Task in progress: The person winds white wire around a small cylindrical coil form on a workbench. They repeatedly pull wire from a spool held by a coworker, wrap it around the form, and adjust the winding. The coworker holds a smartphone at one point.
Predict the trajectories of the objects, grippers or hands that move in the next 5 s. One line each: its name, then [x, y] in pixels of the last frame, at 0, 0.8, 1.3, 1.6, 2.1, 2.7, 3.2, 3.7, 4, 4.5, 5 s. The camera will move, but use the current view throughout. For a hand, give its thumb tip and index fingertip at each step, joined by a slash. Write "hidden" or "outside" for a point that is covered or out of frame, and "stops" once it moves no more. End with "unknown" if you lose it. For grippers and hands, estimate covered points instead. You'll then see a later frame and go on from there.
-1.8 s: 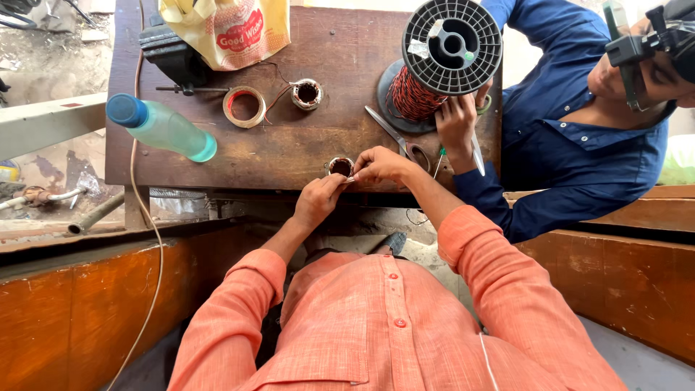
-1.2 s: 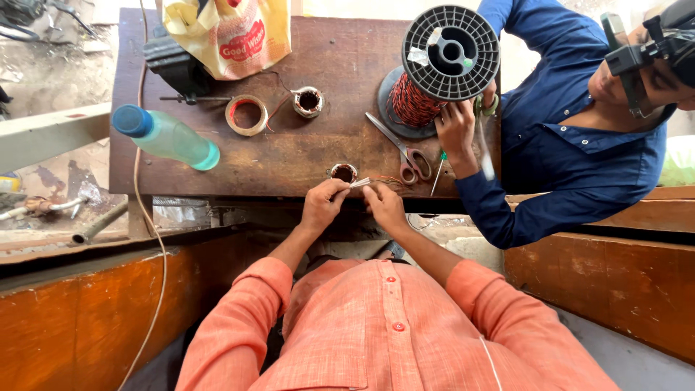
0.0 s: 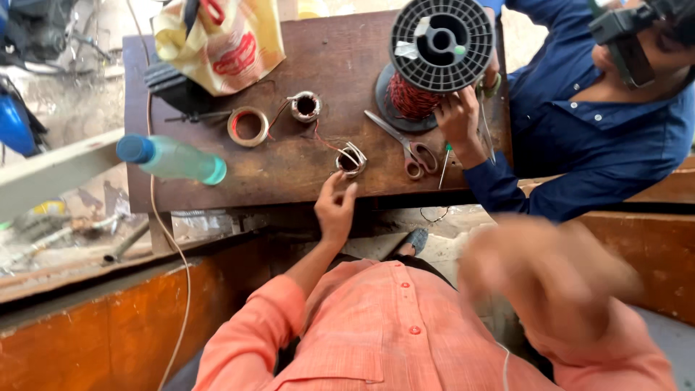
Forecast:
small cylindrical stator coil: [350, 162] [360, 164] stops
white binding thread: hidden hidden hidden hidden [372, 201] [367, 200] [345, 185] [360, 203] [355, 224] [355, 185] [356, 183]
left hand: [353, 188]/[341, 175] [347, 180]/[352, 170] [355, 187]/[361, 165] [358, 177]/[358, 169] [361, 174]/[360, 170] [360, 205]/[369, 218] [344, 180]/[350, 189] [371, 244]/[376, 243] [344, 176]/[356, 183] [346, 180]/[350, 188] [348, 182]/[347, 191]
right hand: [457, 245]/[449, 241] [377, 199]/[373, 194] [374, 200]/[371, 194] [370, 196]/[370, 192] [379, 192]/[379, 194] [372, 230]/[371, 225] [453, 191]/[482, 172] [366, 229]/[362, 224] [373, 258]/[370, 251] [360, 191]/[366, 184] [356, 190]/[360, 194]

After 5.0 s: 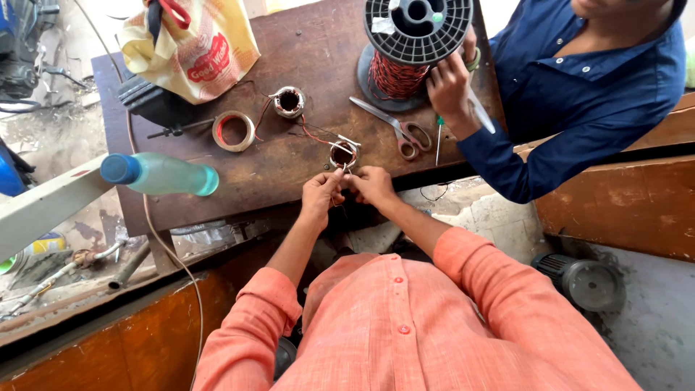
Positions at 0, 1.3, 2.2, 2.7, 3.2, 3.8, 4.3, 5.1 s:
white binding thread: [345, 171] [339, 170] [349, 171] [353, 174] [346, 176] [353, 175] [343, 183] [314, 209]
left hand: [337, 171]/[338, 180] [346, 179]/[349, 172] [347, 178]/[348, 174] [352, 181]/[356, 178] [346, 182]/[344, 178] [344, 185]/[347, 176] [338, 205]/[336, 202] [284, 238]/[289, 254]
right hand: [347, 178]/[352, 180] [349, 182]/[339, 176] [352, 176]/[356, 173] [362, 187]/[360, 185] [348, 175]/[344, 172] [354, 180]/[358, 178] [407, 177]/[410, 166] [555, 293]/[562, 303]

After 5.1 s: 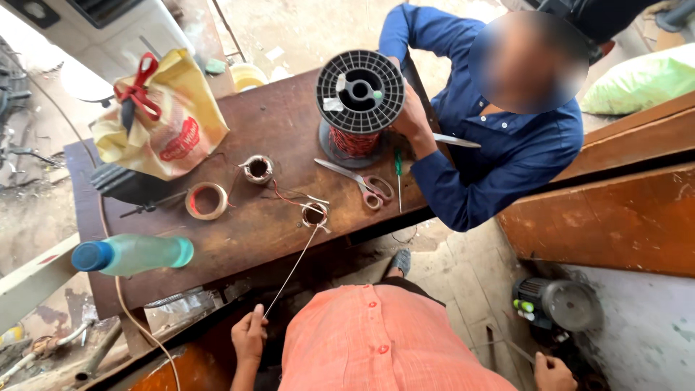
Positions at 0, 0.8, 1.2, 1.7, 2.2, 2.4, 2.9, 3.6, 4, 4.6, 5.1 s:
small cylindrical stator coil: [314, 215] [314, 215] [314, 215] [314, 215] [314, 215] [314, 215] [324, 200] [324, 200] [318, 207] [309, 209] [324, 211]
white binding thread: [291, 272] [335, 249] [334, 228] [330, 226] [327, 224] [338, 236] [341, 236] [340, 219] [332, 231] [317, 222] [357, 234]
left hand: [261, 305]/[267, 322] [306, 237]/[310, 262] [314, 228]/[320, 248] [327, 254]/[319, 259] [290, 216]/[298, 221] [310, 213]/[304, 209] [329, 217]/[319, 211] [332, 217]/[327, 204] [329, 219]/[326, 208] [318, 226]/[313, 213] [330, 229]/[321, 212]
right hand: [530, 336]/[538, 345] [357, 262]/[356, 257] [302, 188]/[305, 183] [340, 206]/[335, 202] [342, 236]/[345, 236] [356, 222]/[358, 224] [353, 222]/[356, 221] [341, 213]/[348, 211] [327, 216]/[325, 210] [318, 211]/[318, 209] [441, 305]/[444, 303]

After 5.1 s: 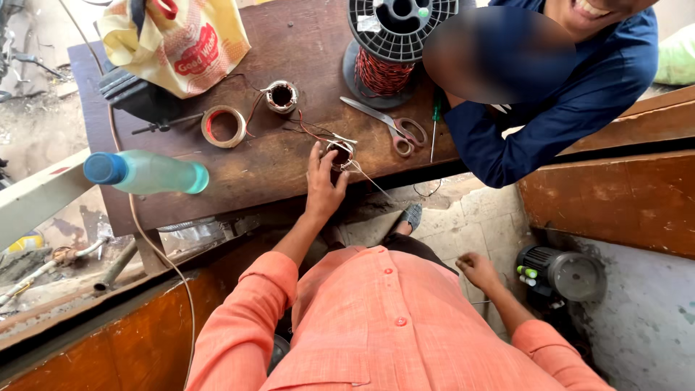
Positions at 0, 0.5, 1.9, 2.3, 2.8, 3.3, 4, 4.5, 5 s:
white binding thread: [372, 182] [357, 186] [353, 177] [354, 174] [353, 170] [344, 169] [348, 170] [448, 171] [499, 163]
left hand: [344, 176]/[335, 156] [345, 177]/[334, 179] [342, 193]/[341, 193] [345, 191]/[342, 183] [343, 175]/[340, 162] [342, 172]/[337, 159] [346, 179]/[336, 158] [342, 176]/[343, 168] [340, 178]/[344, 170]
right hand: [452, 258]/[456, 255] [368, 190]/[369, 187] [357, 180]/[360, 183] [361, 177]/[363, 177] [370, 147]/[369, 168] [349, 169]/[351, 175] [352, 172]/[368, 180] [569, 174]/[569, 175] [641, 135]/[646, 134]

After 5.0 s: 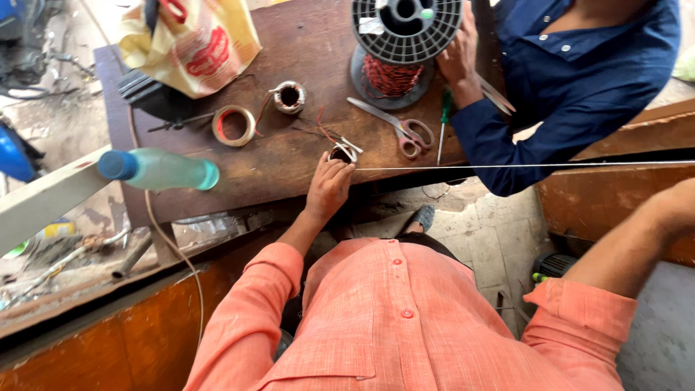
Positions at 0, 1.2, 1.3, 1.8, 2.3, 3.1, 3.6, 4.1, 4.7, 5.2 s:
white binding thread: [510, 166] [365, 180] stops
left hand: [349, 174]/[352, 166] [346, 169]/[337, 143] [346, 169]/[337, 142] [346, 170]/[338, 142] [347, 169]/[349, 149] [347, 168]/[342, 146] [345, 166]/[336, 143] unknown
right hand: [664, 143]/[670, 142] [372, 171]/[373, 164] [371, 170]/[371, 164] [375, 148]/[375, 145] [382, 156]/[382, 153] [384, 162]/[385, 163] [373, 158]/[374, 157] [377, 160]/[379, 160] [373, 159]/[376, 159] [360, 158]/[361, 156]

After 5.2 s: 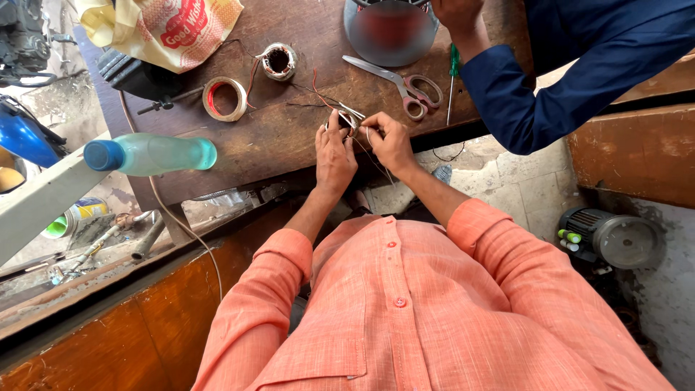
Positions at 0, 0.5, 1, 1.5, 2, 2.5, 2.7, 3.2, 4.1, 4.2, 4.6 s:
small cylindrical stator coil: [343, 125] [342, 127] [347, 126] [348, 128] [347, 125] [349, 128] [351, 129] [348, 129] [343, 143] stops
bunch of lead wires with white sleeves: [336, 108] [336, 108] [336, 108] [336, 108] [336, 108] [336, 108] [336, 108] [336, 108] [334, 111] [325, 106] [370, 123]
white binding thread: [372, 155] [360, 164] [393, 156] [367, 147] [373, 140] [369, 140] [366, 139] [368, 139] [361, 152] stops
left hand: [349, 138]/[333, 111] [351, 141]/[331, 116] [353, 142]/[343, 113] [355, 145]/[351, 127] [356, 144]/[359, 128] [361, 144]/[355, 135] [360, 142]/[356, 134] [362, 139]/[357, 135] [357, 157]/[354, 153] stops
right hand: [364, 127]/[365, 124] [354, 135]/[352, 126] [441, 183]/[440, 180] [372, 156]/[380, 148] [387, 146]/[385, 144] [375, 140]/[380, 136] [371, 136]/[384, 142] [378, 138]/[385, 139] [343, 99]/[347, 95] [343, 108]/[349, 100] [366, 87]/[374, 75]

